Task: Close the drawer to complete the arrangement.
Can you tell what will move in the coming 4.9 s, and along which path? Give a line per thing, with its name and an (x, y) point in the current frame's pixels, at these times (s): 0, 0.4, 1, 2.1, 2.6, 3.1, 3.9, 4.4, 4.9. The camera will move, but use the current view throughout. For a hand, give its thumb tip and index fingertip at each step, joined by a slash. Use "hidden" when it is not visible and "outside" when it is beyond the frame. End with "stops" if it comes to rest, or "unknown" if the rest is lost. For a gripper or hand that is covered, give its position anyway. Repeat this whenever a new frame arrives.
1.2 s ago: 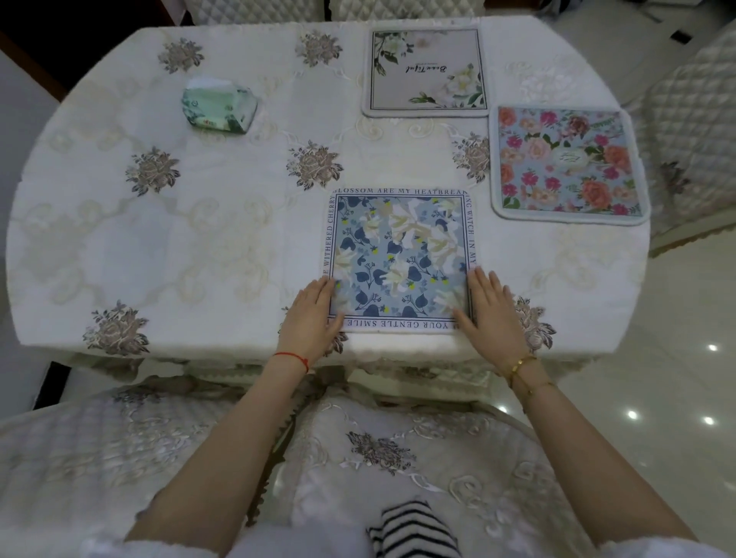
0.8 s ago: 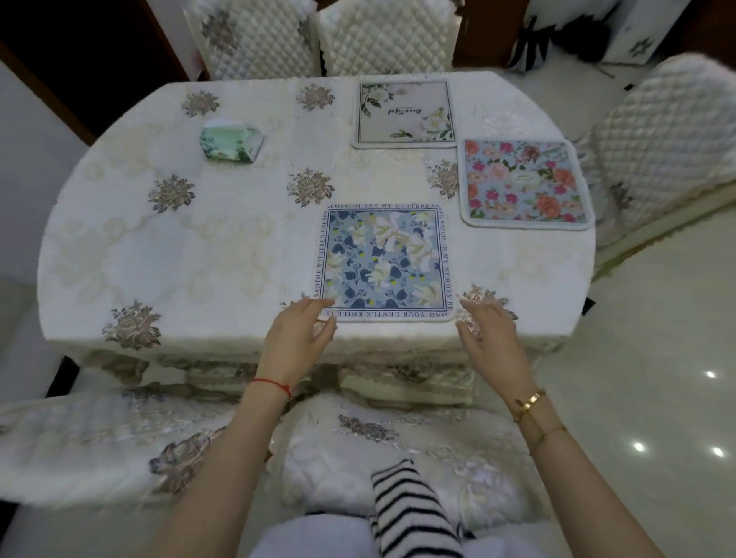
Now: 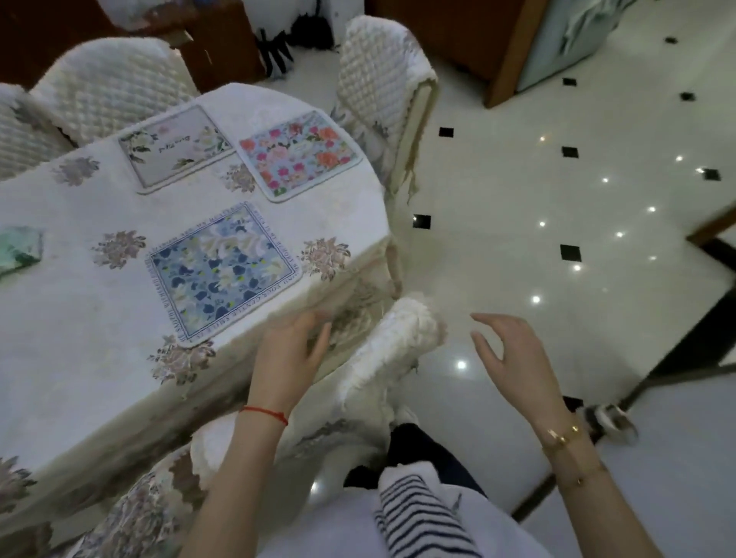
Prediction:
left hand: (327, 326)/(326, 318) (442, 267)/(439, 260) (511, 168)/(508, 163) outside outside outside outside outside outside
right hand: (475, 339)/(472, 319) (580, 307)/(578, 294) (616, 179)/(611, 173) outside outside outside outside outside outside

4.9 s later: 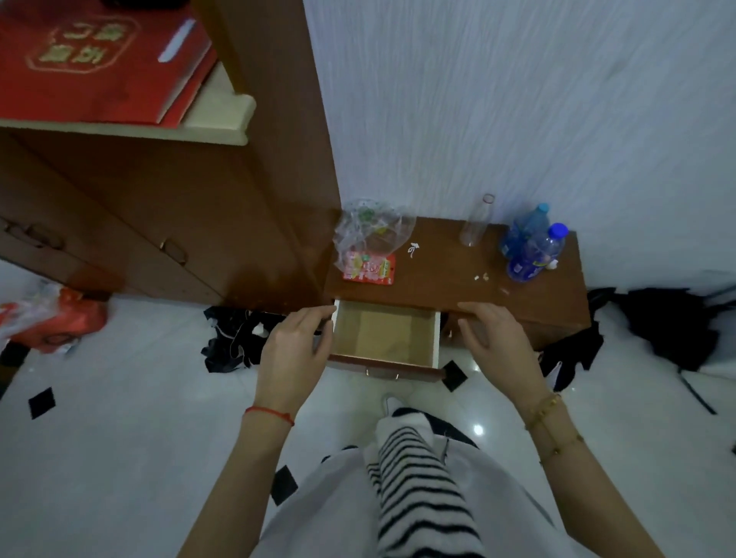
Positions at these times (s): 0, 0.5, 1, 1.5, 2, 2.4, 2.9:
brown wooden drawer: (386, 338) (386, 338) (386, 338) (383, 339) (385, 329) (387, 321) (389, 309)
left hand: (326, 325)/(331, 309) (292, 363)/(301, 347) (336, 364)/(337, 360) (342, 367)/(344, 358) (344, 352)/(346, 347) (347, 347)/(347, 337) (354, 328)/(352, 314)
right hand: (464, 323)/(460, 309) (422, 389)/(424, 372) (409, 376)/(412, 371) (401, 378)/(404, 369) (404, 360)/(406, 354) (402, 357)/(408, 348) (397, 337)/(407, 323)

